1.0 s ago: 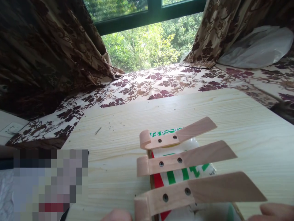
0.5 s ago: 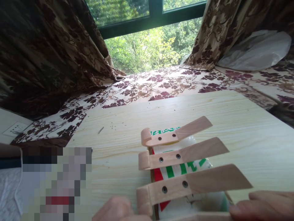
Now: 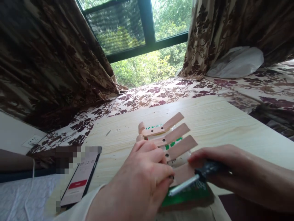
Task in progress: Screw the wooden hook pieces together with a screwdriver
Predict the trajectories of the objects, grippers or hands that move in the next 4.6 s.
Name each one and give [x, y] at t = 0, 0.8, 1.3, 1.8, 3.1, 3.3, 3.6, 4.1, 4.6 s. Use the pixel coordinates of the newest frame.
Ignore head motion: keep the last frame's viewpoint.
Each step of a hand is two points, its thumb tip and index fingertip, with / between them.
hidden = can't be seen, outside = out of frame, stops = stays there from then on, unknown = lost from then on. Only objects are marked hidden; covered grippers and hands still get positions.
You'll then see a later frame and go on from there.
black-handled screwdriver: [198, 176] [203, 169] [235, 194] [212, 185] [196, 187] [191, 183] [177, 169] [173, 169] [170, 177]
left hand: [170, 175]/[170, 187] [175, 177]/[176, 184] [172, 175]/[170, 183] [172, 175]/[169, 182] [173, 179]/[166, 187] [175, 179]/[167, 186] [177, 179]/[167, 187] [175, 178]/[167, 184] [171, 179]/[168, 183]
right hand: [203, 182]/[193, 174] [215, 186]/[196, 168] [255, 217]/[221, 189] [229, 202]/[207, 189] [221, 202]/[200, 194] [211, 196]/[187, 184] [185, 180]/[174, 163] [178, 176]/[173, 157] [176, 186]/[167, 171]

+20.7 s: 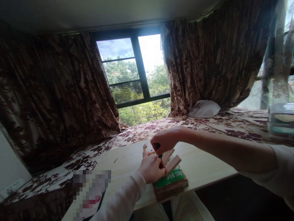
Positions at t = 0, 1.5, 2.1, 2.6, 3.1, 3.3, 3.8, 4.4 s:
right hand: [160, 154]/[157, 152] [162, 153]/[160, 153] [165, 155]/[160, 154] [163, 153]/[163, 153] [164, 155]/[160, 153] [161, 153]/[163, 151] [160, 153]/[162, 152] [158, 147]/[160, 147]

